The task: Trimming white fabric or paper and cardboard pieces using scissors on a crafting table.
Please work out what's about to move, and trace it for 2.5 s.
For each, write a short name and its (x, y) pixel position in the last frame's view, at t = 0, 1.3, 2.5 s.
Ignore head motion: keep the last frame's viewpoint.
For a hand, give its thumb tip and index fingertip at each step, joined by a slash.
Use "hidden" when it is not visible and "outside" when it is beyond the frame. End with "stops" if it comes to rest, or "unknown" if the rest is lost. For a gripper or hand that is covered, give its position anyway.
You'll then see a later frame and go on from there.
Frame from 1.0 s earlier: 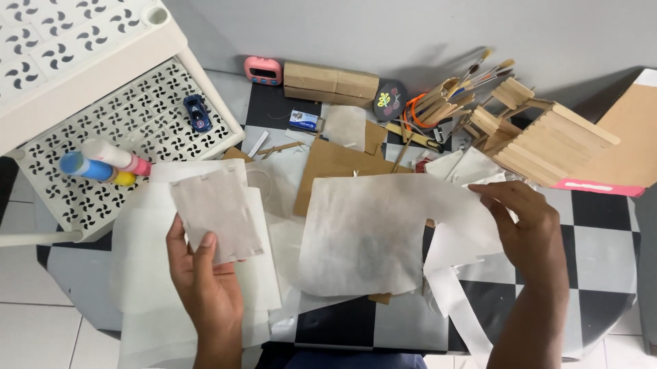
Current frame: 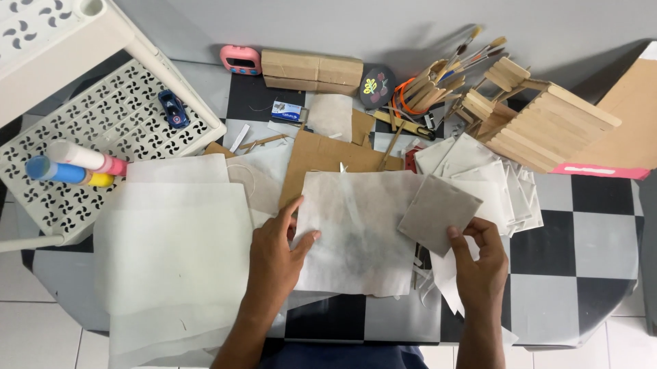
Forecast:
large cut white fabric sheet: (375, 228) (360, 225) (328, 212)
small fabric-covered square panel: (439, 214) (511, 248) hidden
left hand: (317, 232)/(301, 198) (314, 236)/(295, 204) (232, 218)/(205, 189)
right hand: (453, 230)/(461, 226) (535, 249)/(521, 243) (509, 227)/(514, 237)

